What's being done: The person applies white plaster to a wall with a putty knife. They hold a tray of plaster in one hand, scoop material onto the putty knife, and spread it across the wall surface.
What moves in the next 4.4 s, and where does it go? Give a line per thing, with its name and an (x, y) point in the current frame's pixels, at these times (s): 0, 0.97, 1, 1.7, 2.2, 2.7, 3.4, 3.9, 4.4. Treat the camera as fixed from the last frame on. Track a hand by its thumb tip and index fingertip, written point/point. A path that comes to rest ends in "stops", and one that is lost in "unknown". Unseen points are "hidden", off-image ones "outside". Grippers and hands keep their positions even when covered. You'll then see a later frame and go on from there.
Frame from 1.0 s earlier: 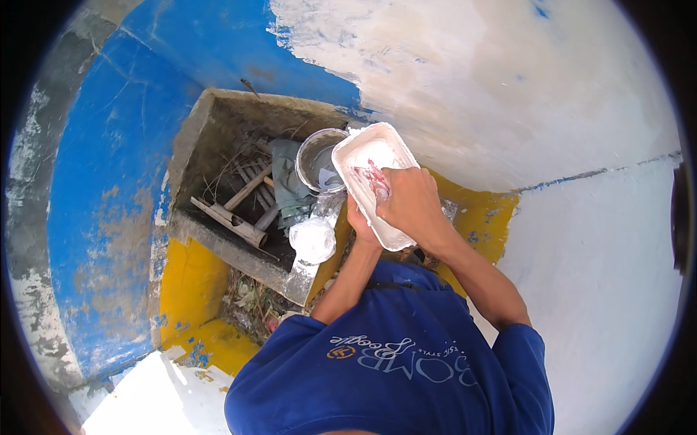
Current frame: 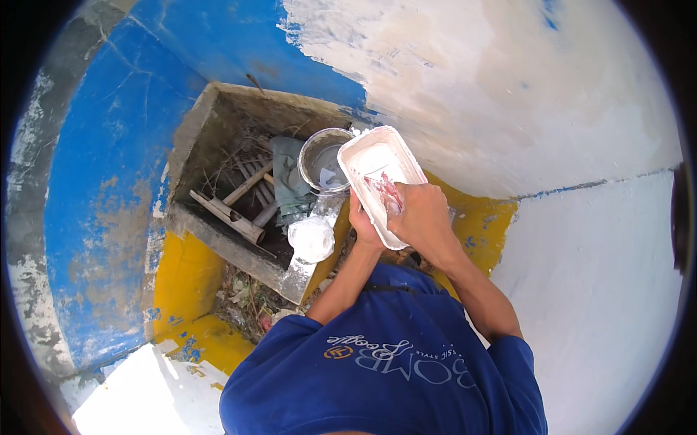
rectangular plastic plaster tray: (386, 185) (384, 188) (382, 188) (380, 191) (375, 192) (381, 195) (379, 192) (406, 199) (418, 195)
red plaster-covered putty knife: (386, 192) (376, 198) (376, 199) (393, 178) (385, 185) (391, 198) (381, 194) (411, 197) (436, 201)
left hand: (351, 189)/(376, 167) (350, 191)/(373, 171) (349, 192)/(372, 172) (346, 192)/(369, 167) (340, 194)/(365, 170) (347, 198)/(369, 176) (343, 192)/(369, 172) (371, 192)/(396, 181) (390, 184)/(417, 175)
right hand: (396, 208)/(398, 195) (385, 202)/(384, 193) (387, 207)/(386, 197) (396, 198)/(400, 187) (390, 200)/(394, 193) (395, 212)/(397, 205) (390, 215)/(392, 204) (407, 198)/(410, 195) (437, 191)/(434, 191)

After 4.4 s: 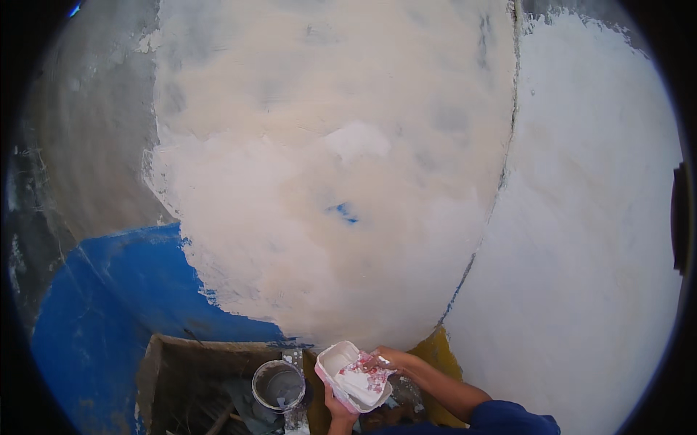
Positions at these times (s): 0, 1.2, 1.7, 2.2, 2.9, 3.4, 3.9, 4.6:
rectangular plastic plaster tray: (353, 377) (366, 369) (353, 375) (339, 381) (345, 380) hidden hidden hidden
red plaster-covered putty knife: (367, 373) outside outside outside outside outside outside outside
left hand: (327, 381)/(344, 365) (345, 383)/(356, 368) unknown
right hand: (362, 367)/(362, 368) outside outside outside outside outside outside outside

